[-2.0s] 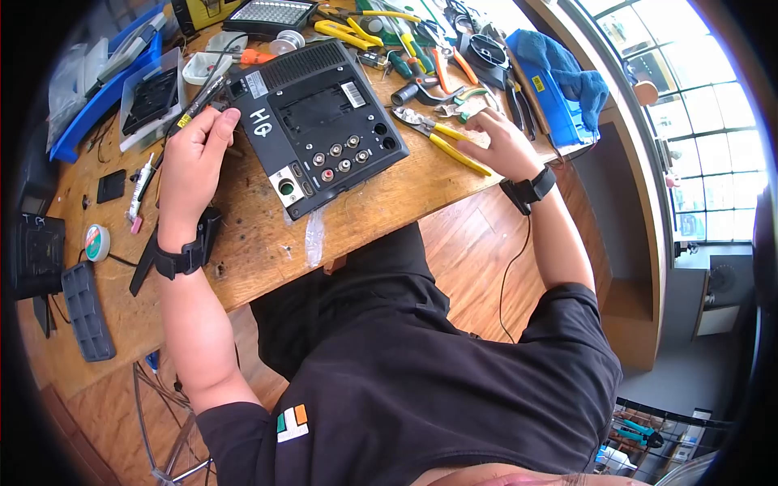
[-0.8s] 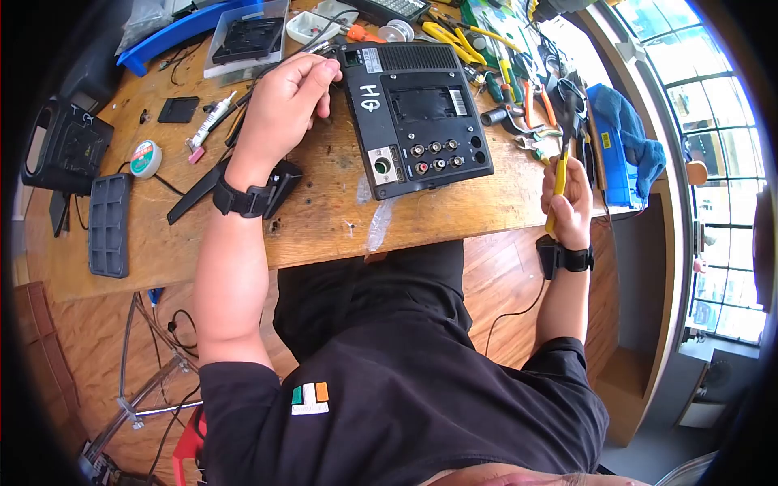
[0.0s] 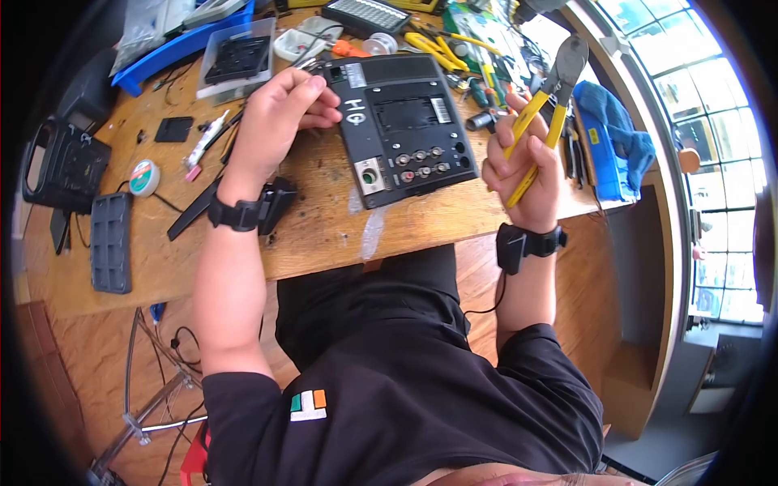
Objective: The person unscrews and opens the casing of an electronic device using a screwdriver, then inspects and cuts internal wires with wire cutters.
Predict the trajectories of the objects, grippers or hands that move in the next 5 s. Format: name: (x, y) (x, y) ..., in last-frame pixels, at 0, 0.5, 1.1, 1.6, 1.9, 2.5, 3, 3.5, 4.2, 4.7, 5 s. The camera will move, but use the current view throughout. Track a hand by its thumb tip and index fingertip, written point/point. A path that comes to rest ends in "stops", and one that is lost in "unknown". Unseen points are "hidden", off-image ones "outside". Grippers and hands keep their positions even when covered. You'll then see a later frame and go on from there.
yellow-handled cable cutters: (550, 103) (471, 60) outside (416, 33) (416, 49) (428, 21) (406, 52) (387, 88) stops
left hand: (315, 80)/(323, 92) (321, 93)/(326, 89) (324, 90)/(327, 89) (320, 84)/(323, 86) (327, 90)/(329, 90) (332, 92)/(335, 90) (331, 91)/(334, 90) (335, 97)/(339, 89) (334, 99)/(340, 89) (333, 96)/(339, 79) (333, 95)/(341, 81)
right hand: (536, 137)/(508, 94) (473, 105)/(470, 98) (466, 16)/(431, 18) (446, 48)/(429, 66) (445, 63)/(433, 81) (440, 65)/(420, 49) (420, 91)/(413, 65) (421, 116)/(424, 102) (428, 119)/(430, 106) stops

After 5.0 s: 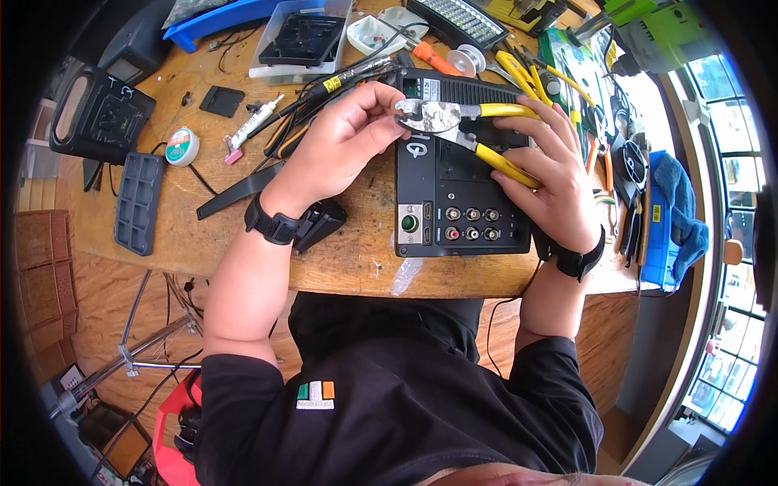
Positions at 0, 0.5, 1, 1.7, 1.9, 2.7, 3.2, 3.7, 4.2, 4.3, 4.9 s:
yellow-handled cable cutters: (469, 128) (467, 126) (465, 129) (466, 130) (466, 130) (500, 123) (613, 92) (621, 94) (618, 106) (596, 116) (543, 111)
left hand: (402, 122)/(414, 104) (397, 123)/(411, 104) (399, 123)/(411, 106) (399, 123)/(411, 106) (399, 122)/(411, 107) (398, 121)/(406, 115) (399, 122)/(407, 116) (397, 118)/(397, 119) (402, 124)/(405, 117) stops
right hand: (502, 173)/(510, 161) (501, 172)/(509, 160) (502, 174)/(510, 159) (500, 175)/(508, 157) (500, 176)/(507, 157) (511, 164)/(520, 146) (597, 118)/(580, 105) (616, 120)/(596, 108) (596, 129)/(586, 119) (571, 135)/(573, 111) (543, 137)/(542, 109)

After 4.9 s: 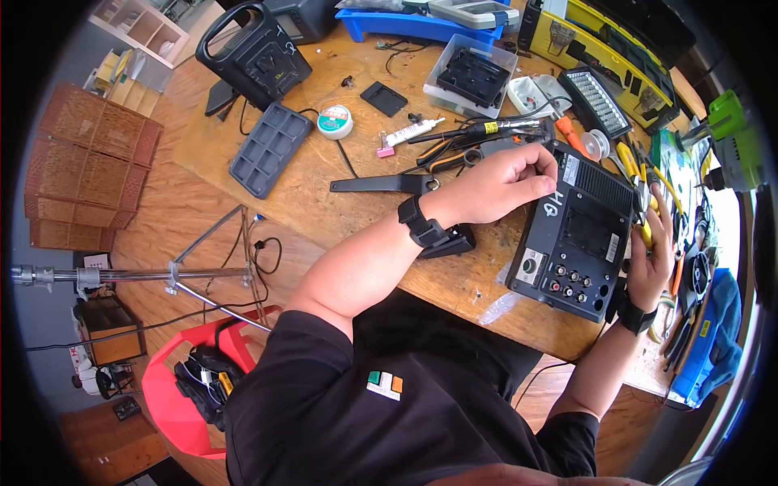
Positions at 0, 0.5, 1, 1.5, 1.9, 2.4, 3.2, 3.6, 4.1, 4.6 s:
yellow-handled cable cutters: (644, 209) (654, 208) (664, 211) (667, 210) (691, 212) (665, 274) (622, 268) (617, 269) (617, 280) (618, 279)
right hand: (638, 230)/(644, 207) (641, 221)/(651, 204) (650, 219)/(662, 202) (651, 217)/(661, 204) (681, 223)/(680, 212) (653, 295)/(660, 299) (613, 293)/(625, 297) (605, 292)/(620, 290) (604, 303)/(622, 288) (673, 221)/(668, 217)

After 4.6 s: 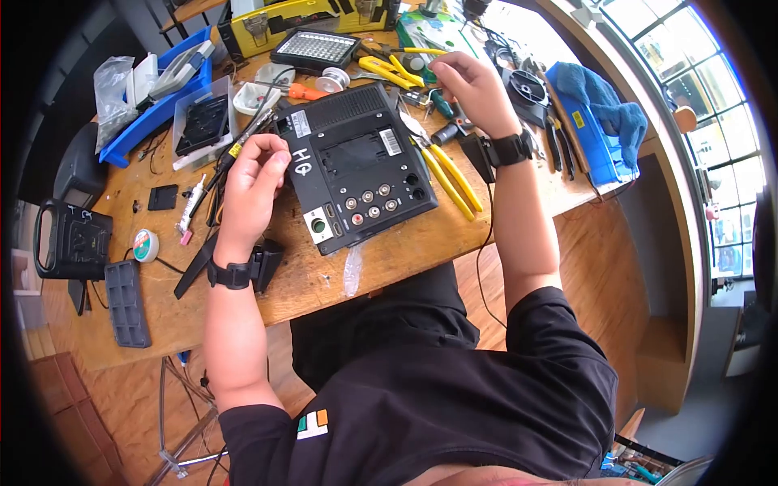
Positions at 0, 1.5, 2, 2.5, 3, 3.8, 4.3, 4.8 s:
green-handled screwdriver: (435, 96) (435, 96) (435, 95) (436, 90) (474, 67) (467, 11) (334, 67) (319, 87)
right hand: (433, 70)/(431, 72) (447, 80)/(452, 81) (435, 112)/(444, 94) (440, 102)/(443, 87) (504, 65)/(488, 61) outside (354, 19)/(338, 20) (319, 45)/(317, 47)

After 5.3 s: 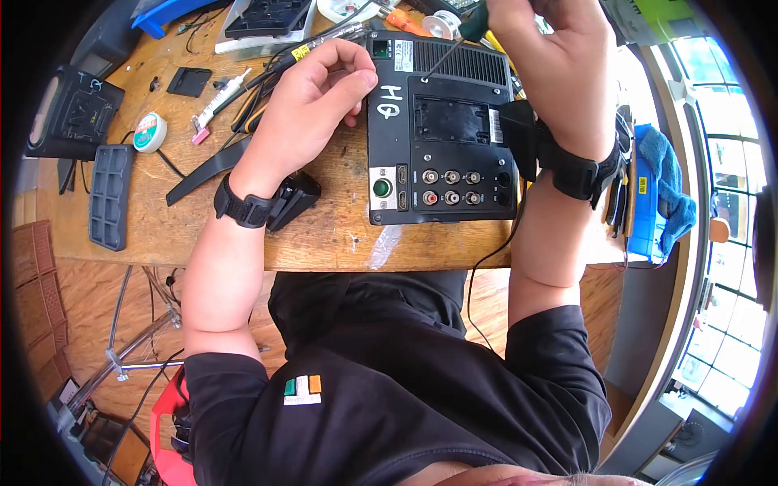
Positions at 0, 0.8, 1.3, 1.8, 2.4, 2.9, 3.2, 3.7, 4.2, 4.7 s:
green-handled screwdriver: (466, 32) (447, 31) (461, 29) (453, 29) (456, 27) (458, 20) (464, 25) (457, 22) (465, 26) (465, 23)

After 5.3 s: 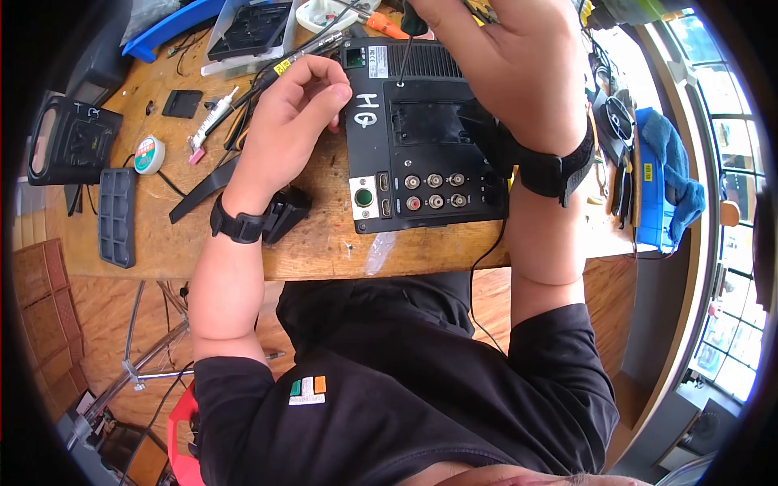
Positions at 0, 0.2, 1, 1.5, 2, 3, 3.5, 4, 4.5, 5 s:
green-handled screwdriver: (413, 27) (408, 26) (533, 32) (521, 27) (526, 38) (536, 45) (536, 47) (536, 44) (544, 47) (530, 44)
right hand: outside outside outside outside outside (565, 36)/outside (553, 9)/(550, 11) (570, 31)/outside (556, 14)/(549, 12) (554, 28)/outside

